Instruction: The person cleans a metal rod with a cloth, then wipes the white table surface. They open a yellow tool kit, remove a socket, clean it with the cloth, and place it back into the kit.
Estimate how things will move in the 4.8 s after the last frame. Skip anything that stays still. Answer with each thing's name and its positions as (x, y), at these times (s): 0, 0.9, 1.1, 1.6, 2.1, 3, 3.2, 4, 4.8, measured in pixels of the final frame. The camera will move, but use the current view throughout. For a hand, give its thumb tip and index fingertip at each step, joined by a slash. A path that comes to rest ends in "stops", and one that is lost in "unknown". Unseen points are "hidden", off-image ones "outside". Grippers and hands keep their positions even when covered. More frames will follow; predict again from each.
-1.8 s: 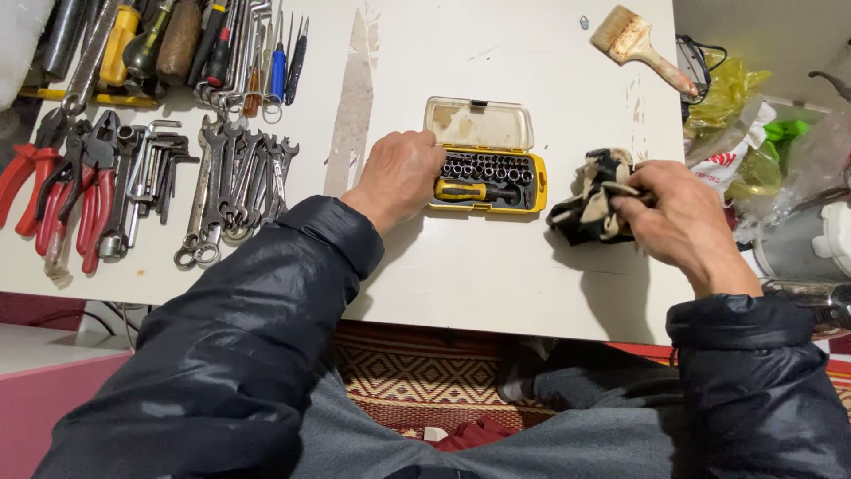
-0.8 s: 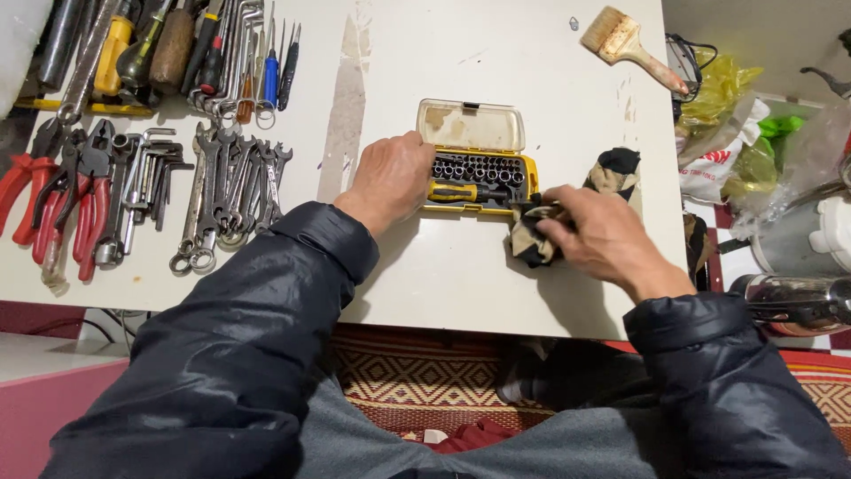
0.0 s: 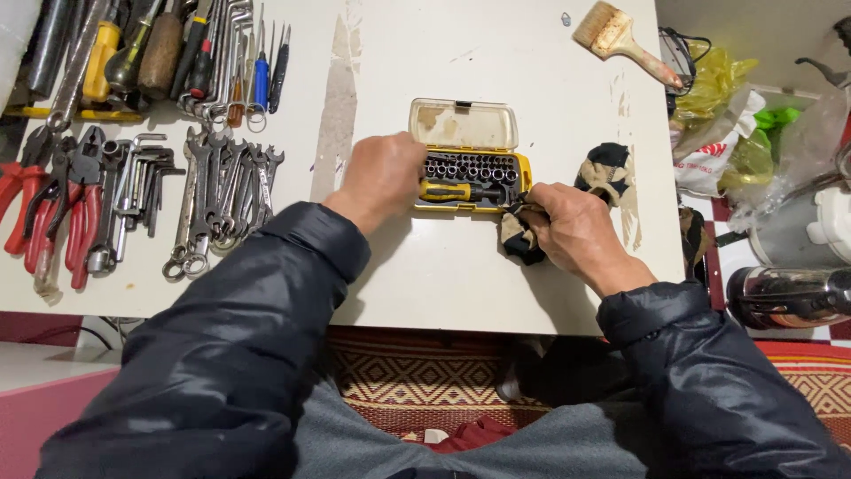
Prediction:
black and beige patterned cloth: (548, 216) (492, 208) (485, 224) (494, 241) (493, 255) (495, 261) (490, 252) (495, 254) (505, 239)
left hand: (414, 166)/(413, 169) (484, 172)/(488, 171) (481, 197)/(488, 194) (488, 186)/(497, 194) (483, 193)/(498, 198) (484, 199)/(488, 210) (481, 215)/(485, 225) (485, 193)/(484, 215) (477, 176)/(480, 207)
right hand: (525, 214)/(528, 210) (518, 169)/(513, 150) (496, 187)/(489, 171) (512, 184)/(506, 185) (515, 199)/(513, 188) (519, 196)/(514, 199) (514, 213)/(509, 196) (512, 204)/(506, 191) (531, 188)/(522, 170)

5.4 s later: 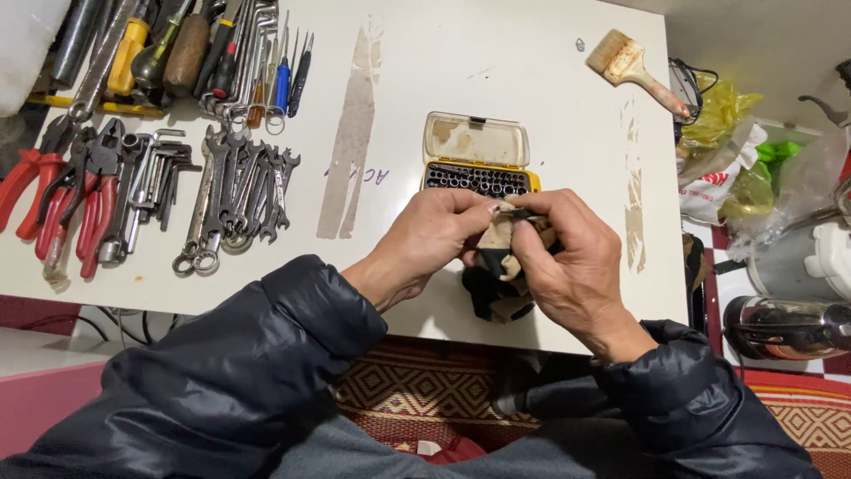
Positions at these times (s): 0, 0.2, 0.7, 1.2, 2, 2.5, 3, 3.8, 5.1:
black and beige patterned cloth: (501, 263) (503, 262) (504, 266) (524, 239) (507, 259) (508, 296) (504, 269) (506, 276) (515, 266)
small metal socket: (496, 209) (498, 208) (504, 205) (509, 202) hidden hidden (503, 225) hidden hidden
left hand: (496, 207)/(504, 216) (496, 207)/(502, 216) (492, 202)/(505, 195) (503, 198)/(501, 202) (499, 219)/(503, 212) (531, 264)/(497, 249) (493, 228)/(491, 232) (495, 229)/(498, 230) (509, 225)/(505, 233)
right hand: (520, 216)/(511, 200) (523, 218)/(513, 203) (512, 223)/(505, 209) (558, 189)/(558, 172) (521, 236)/(514, 213) (530, 238)/(534, 225) (527, 237)/(525, 224) (521, 234)/(511, 226) (523, 237)/(524, 227)

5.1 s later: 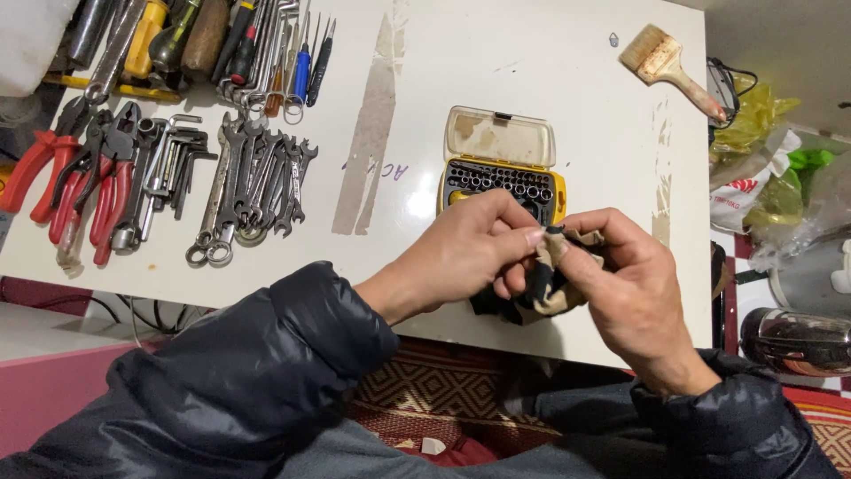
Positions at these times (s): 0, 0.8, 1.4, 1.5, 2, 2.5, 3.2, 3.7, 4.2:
left hand: (540, 234)/(535, 241) (534, 230)/(531, 244) (536, 227)/(535, 224) (529, 216)/(531, 215) (532, 223)/(531, 234) (545, 241)/(542, 245) (535, 244)/(532, 242) (539, 226)/(519, 255) (534, 225)/(540, 223)
right hand: (554, 247)/(555, 236) (558, 256)/(556, 244) (574, 229)/(582, 220) (586, 221)/(600, 213) (551, 250)/(552, 231) (566, 231)/(570, 228) (557, 236)/(556, 233) (552, 255)/(550, 242) (568, 233)/(568, 224)

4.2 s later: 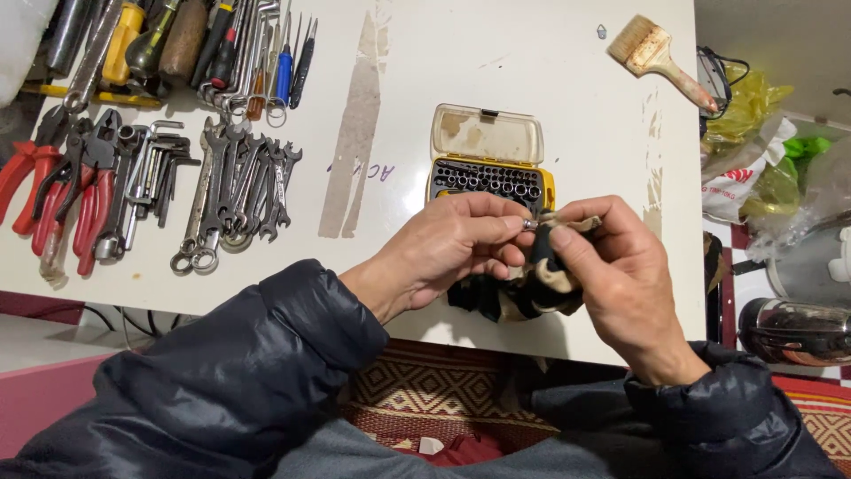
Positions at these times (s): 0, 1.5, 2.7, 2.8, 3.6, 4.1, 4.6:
black and beige patterned cloth: (532, 271) (598, 269) (597, 266) (597, 268) (565, 292) stops
small metal socket: (528, 224) (375, 151) hidden hidden (381, 163) stops
left hand: (522, 226)/(528, 223) (377, 156)/(374, 151) (441, 170)/(435, 170) (447, 175)/(439, 177) (448, 177)/(443, 184) stops
right hand: (556, 233)/(556, 223) (636, 211)/(639, 204) (622, 218)/(628, 212) (619, 224)/(621, 216) (546, 242)/(537, 224) (539, 237)/(532, 232) (539, 233)/(534, 233)

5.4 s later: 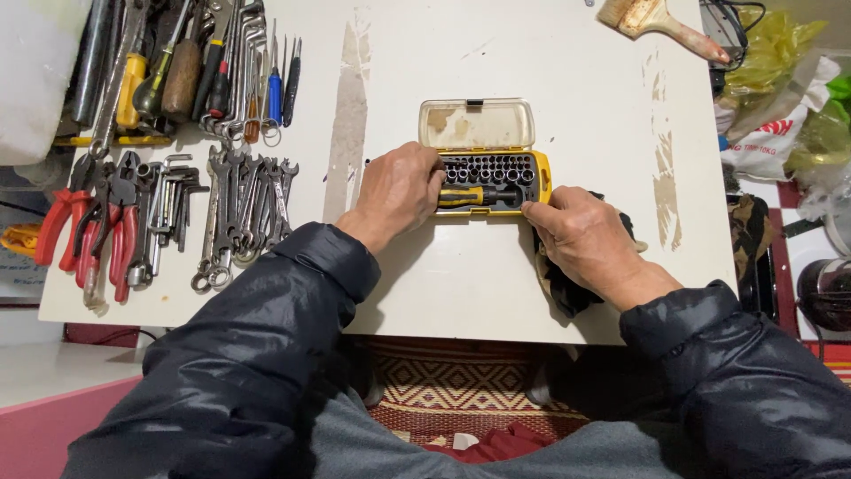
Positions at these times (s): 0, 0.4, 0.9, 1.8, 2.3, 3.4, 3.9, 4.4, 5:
black and beige patterned cloth: (565, 275) (565, 275) (567, 275) (565, 274) (567, 273) (551, 237) (540, 251) (547, 254) (548, 248)
left hand: (437, 173)/(430, 174) (441, 170)/(433, 167) (431, 167)/(428, 172) (438, 163)/(427, 172) (434, 170)/(425, 176) (521, 190)/(515, 220) (525, 199)/(533, 202) (536, 199)/(543, 198) (525, 204)/(536, 201)
right hand: (534, 215)/(534, 218) (531, 214)/(535, 220) (529, 214)/(535, 222) (528, 214)/(535, 223) (529, 212)/(538, 224) (573, 208)/(574, 180) (548, 195)/(540, 189) (550, 206)/(544, 189) (557, 211)/(566, 178)

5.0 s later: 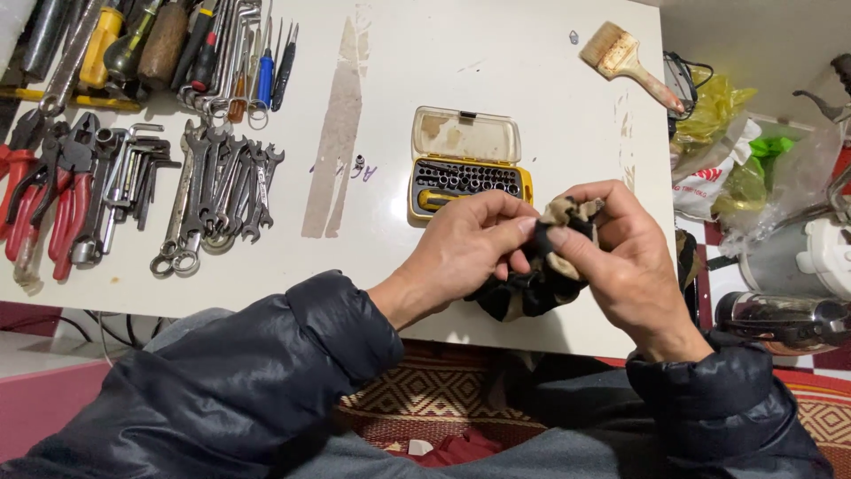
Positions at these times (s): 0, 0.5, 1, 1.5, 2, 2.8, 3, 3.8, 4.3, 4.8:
black and beige patterned cloth: (543, 262) (533, 245) (542, 235) (525, 245) (535, 245) (523, 250) (524, 254) (537, 265) (517, 267) (522, 271)
small metal socket: (537, 222) (531, 216) (525, 209) (525, 209) (524, 209) hidden hidden (527, 226) (524, 222) (521, 219)
left hand: (526, 220)/(532, 218) (525, 206)/(527, 225) (521, 202)/(524, 229) (518, 201)/(521, 231) (518, 201)/(521, 234) (517, 198)/(522, 232) (521, 204)/(528, 232) (520, 225)/(523, 227) (507, 207)/(512, 214) (508, 211)/(515, 213)
right hand: (554, 229)/(564, 199) (543, 217)/(538, 205) (560, 197)/(560, 183) (526, 218)/(530, 186) (560, 204)/(545, 189) (537, 209)/(530, 198) (537, 209)/(531, 207) (543, 224)/(546, 202) (531, 231)/(538, 207) (542, 228)/(543, 209)

